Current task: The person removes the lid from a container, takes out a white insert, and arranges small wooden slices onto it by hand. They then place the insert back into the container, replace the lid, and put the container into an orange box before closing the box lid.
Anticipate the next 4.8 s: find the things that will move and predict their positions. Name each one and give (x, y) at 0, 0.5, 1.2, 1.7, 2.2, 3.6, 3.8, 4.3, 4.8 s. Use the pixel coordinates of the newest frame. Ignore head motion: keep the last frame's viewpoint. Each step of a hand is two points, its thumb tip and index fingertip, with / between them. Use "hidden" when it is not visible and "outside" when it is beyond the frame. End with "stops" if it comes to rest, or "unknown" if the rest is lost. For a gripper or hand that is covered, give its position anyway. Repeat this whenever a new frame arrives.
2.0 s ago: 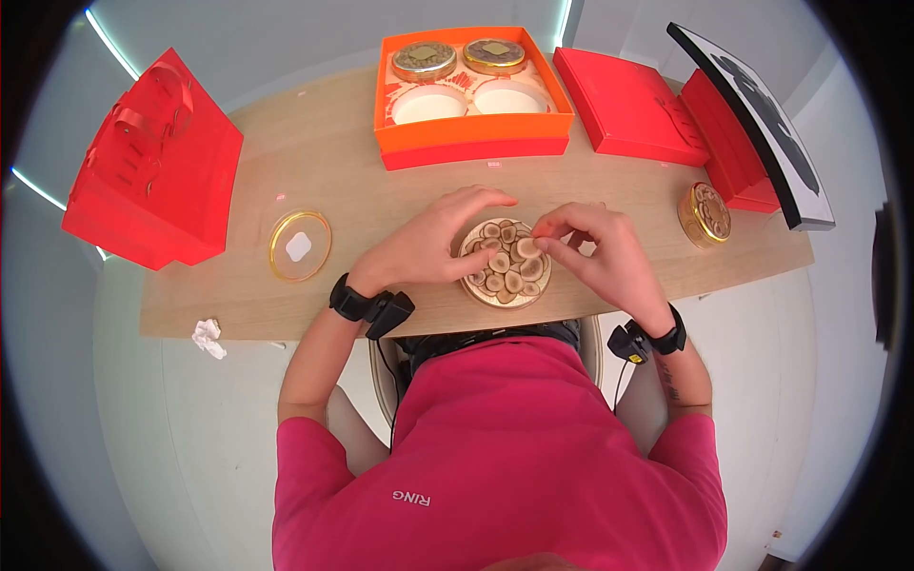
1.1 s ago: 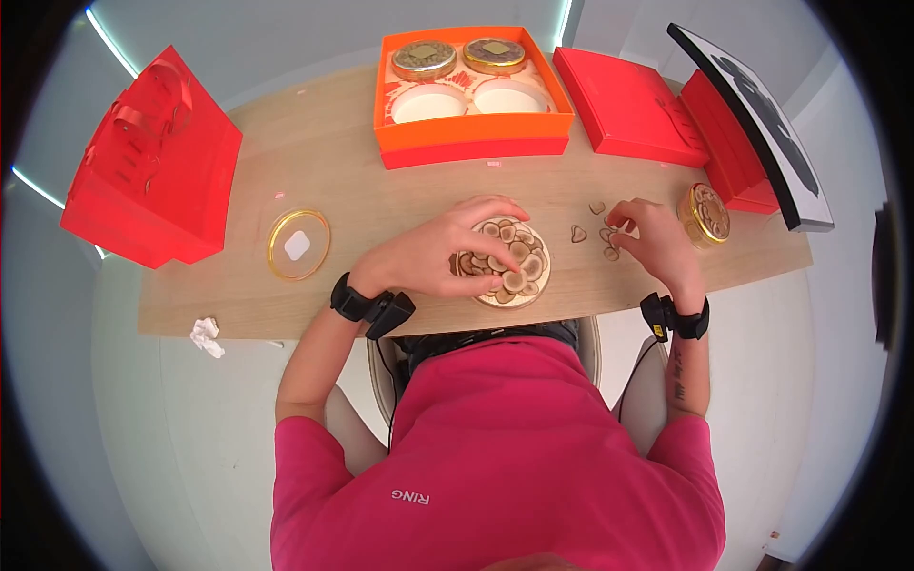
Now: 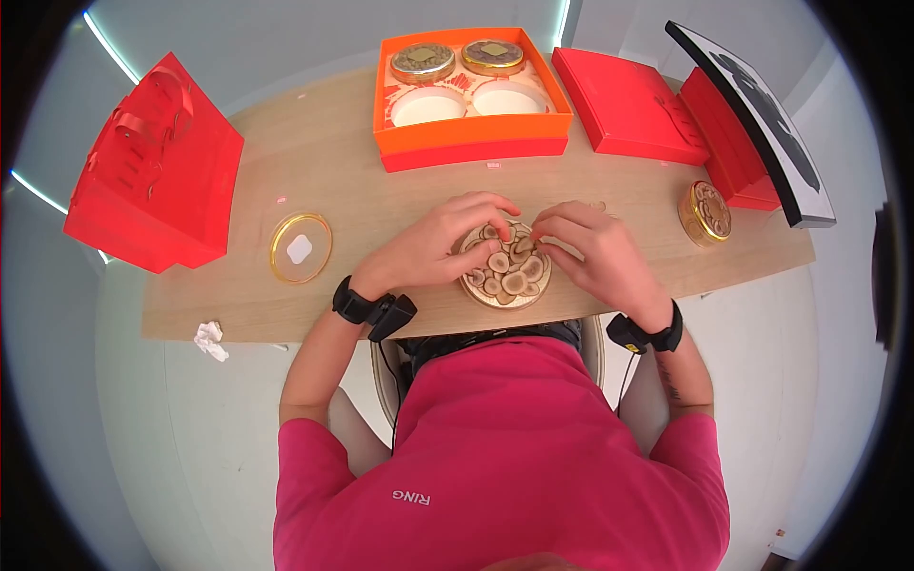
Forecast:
small wooden slice: (579, 232) (579, 232) (560, 232) hidden hidden hidden hidden hidden hidden
small wooden slice: (611, 253) (611, 253) (611, 253) (611, 253) (611, 253) (611, 253) (611, 253) (610, 254) (543, 252)
left hand: (496, 250)/(501, 240) (501, 263)/(520, 252) (489, 229)/(506, 223) (474, 237)/(501, 242) (476, 250)/(498, 263) (483, 247)/(508, 216) (493, 278)/(518, 228) (487, 276)/(520, 232) (484, 271)/(519, 230)
right hand: (553, 245)/(548, 234) (613, 231)/(609, 216) (570, 236)/(564, 223) (580, 234)/(570, 219) (624, 254)/(620, 235) (560, 255)/(547, 245) (618, 224)/(612, 211) (615, 250)/(613, 242) (560, 255)/(557, 244)

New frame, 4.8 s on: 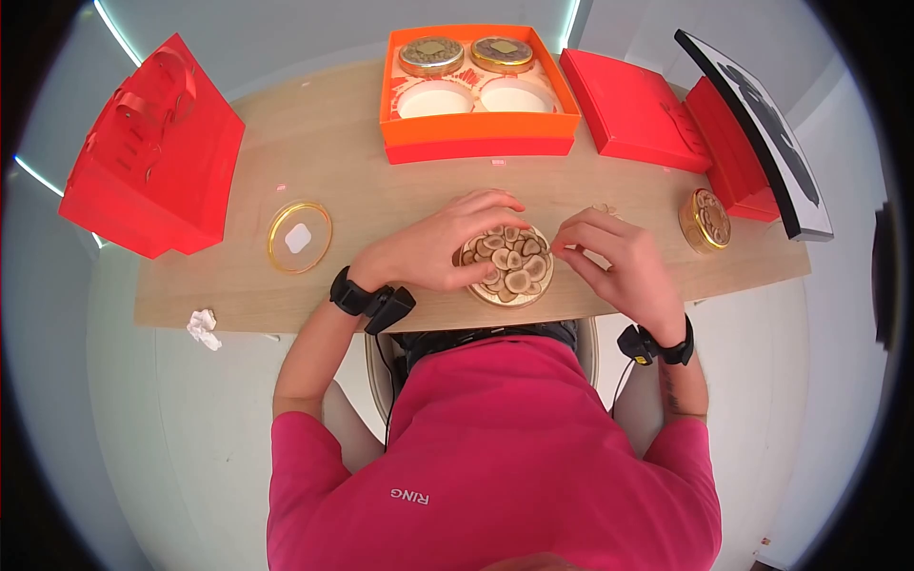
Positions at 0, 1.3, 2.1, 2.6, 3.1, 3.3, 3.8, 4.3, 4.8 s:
small wooden slice: hidden (621, 225) (521, 234) (516, 231) (519, 233) hidden hidden hidden hidden
small wooden slice: (610, 233) (610, 233) hidden hidden hidden hidden (610, 232) (592, 226) (525, 230)
left hand: (487, 267)/(523, 228) (470, 230)/(499, 238) (453, 205)/(466, 220) (453, 207)/(466, 222) (454, 211)/(467, 226) (463, 218)/(484, 227) (471, 241)/(518, 247) (471, 239)/(515, 243) (476, 229)/(511, 218)
right hand: (565, 255)/(563, 244) (626, 224)/(632, 215) (541, 247)/(533, 235) (536, 243)/(530, 230) (544, 246)/(535, 233) (573, 230)/(566, 215) (620, 231)/(620, 219) (599, 229)/(599, 219) (544, 236)/(542, 224)

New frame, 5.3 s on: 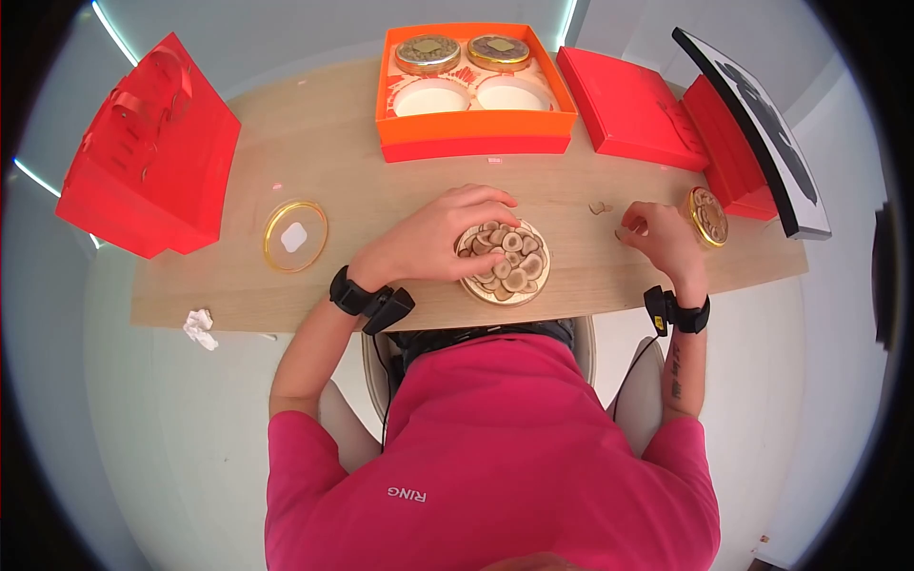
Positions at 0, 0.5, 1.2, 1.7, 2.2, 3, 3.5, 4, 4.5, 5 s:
small wooden slice: (621, 234) (593, 211) hidden hidden hidden hidden hidden hidden hidden hidden
small wooden slice: (597, 207) hidden hidden (596, 207) (591, 211) (533, 245) (555, 215) (559, 215) hidden hidden
left hand: (494, 259)/(511, 227) (487, 223)/(502, 208) (476, 217)/(494, 210) (469, 241)/(498, 251) (465, 240)/(486, 254) (458, 222)/(472, 235) (458, 216)/(477, 227) (501, 227)/(521, 203) (501, 230)/(521, 210) (500, 244)/(524, 238)
right hand: (628, 236)/(632, 225) (607, 229)/(606, 216) (589, 202)/(582, 189) (603, 210)/(602, 201) (597, 210)/(600, 201) (550, 236)/(550, 225) (570, 205)/(570, 194) (566, 219)/(563, 206) (618, 213)/(616, 199) (605, 215)/(607, 207)

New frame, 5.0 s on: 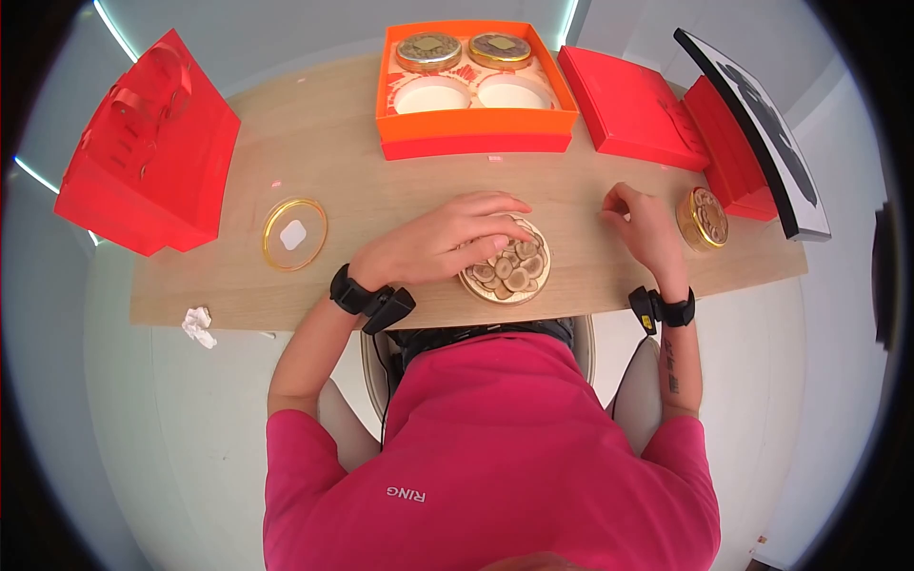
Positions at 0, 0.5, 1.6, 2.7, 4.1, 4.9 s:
left hand: (501, 242)/(524, 237) (497, 237)/(521, 230) (469, 191)/(491, 186) (436, 244)/(459, 231) (432, 240)/(463, 220) (432, 235)/(475, 211)
right hand: (605, 215)/(608, 206) (562, 236)/(557, 230) (557, 301)/(541, 226) (547, 286)/(541, 230) (549, 267)/(549, 234) (549, 263)/(551, 231)

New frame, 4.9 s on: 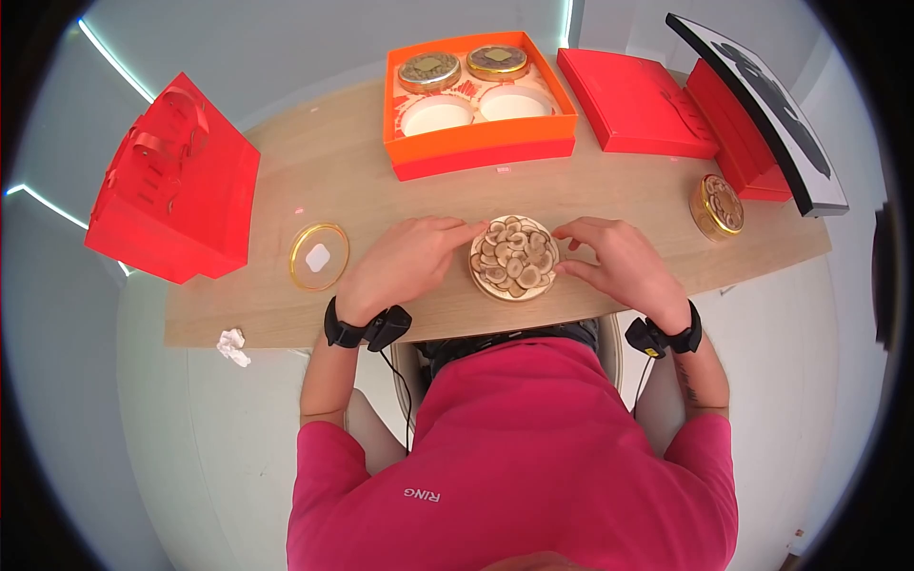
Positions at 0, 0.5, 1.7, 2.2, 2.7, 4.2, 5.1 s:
clear round lid with gold rim: (318, 257) (318, 257) (318, 257) (318, 252) (449, 201) (525, 232) (519, 254)
left hand: (444, 250)/(484, 223) (463, 258)/(459, 244) (323, 228)/(312, 202) (347, 269)/(314, 209) (411, 238)/(420, 116) (506, 297)/(487, 180) (491, 303)/(497, 207)
right hand: (559, 267)/(559, 235) (562, 266)/(561, 231) (575, 267)/(570, 232) (582, 261)/(578, 229) (550, 274)/(564, 182) (544, 292)/(561, 186) (541, 307)/(549, 217)

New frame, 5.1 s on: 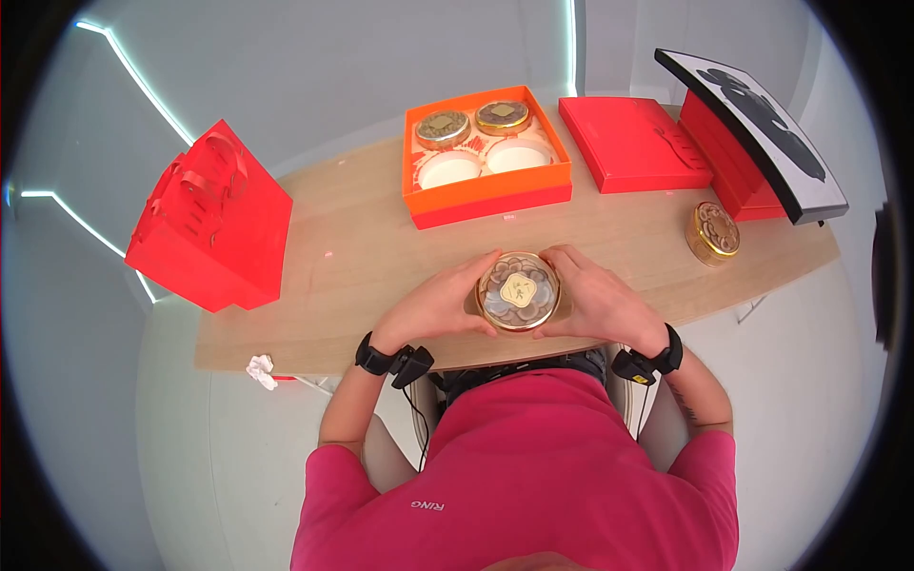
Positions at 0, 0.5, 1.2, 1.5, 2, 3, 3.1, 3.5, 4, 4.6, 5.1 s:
clear round lid with gold rim: (518, 290) (516, 292) (516, 292) (516, 291) (517, 291) (514, 290) (514, 290) (513, 291) (510, 289) (444, 144) (446, 165)
round container of wooden slices: (518, 294) (516, 295) (516, 295) (516, 294) (517, 294) (514, 293) (515, 292) (513, 292) (510, 292) (445, 150) (447, 169)
left hand: (494, 333)/(498, 250) (490, 331)/(501, 251) (505, 337)/(496, 252) (507, 334)/(502, 255) (504, 335)/(504, 257) (503, 331)/(488, 268) (502, 330)/(487, 269) (499, 332)/(488, 258) (495, 330)/(491, 259) (425, 174)/(422, 127) (427, 191)/(430, 150)
right hand: (538, 335)/(543, 256) (533, 337)/(545, 260) (544, 319)/(549, 260) (543, 322)/(549, 262) (543, 325)/(547, 266) (542, 322)/(537, 262) (542, 321)/(536, 264) (547, 324)/(532, 255) (541, 323)/(527, 256) (464, 165)/(467, 129) (468, 183)/(465, 144)

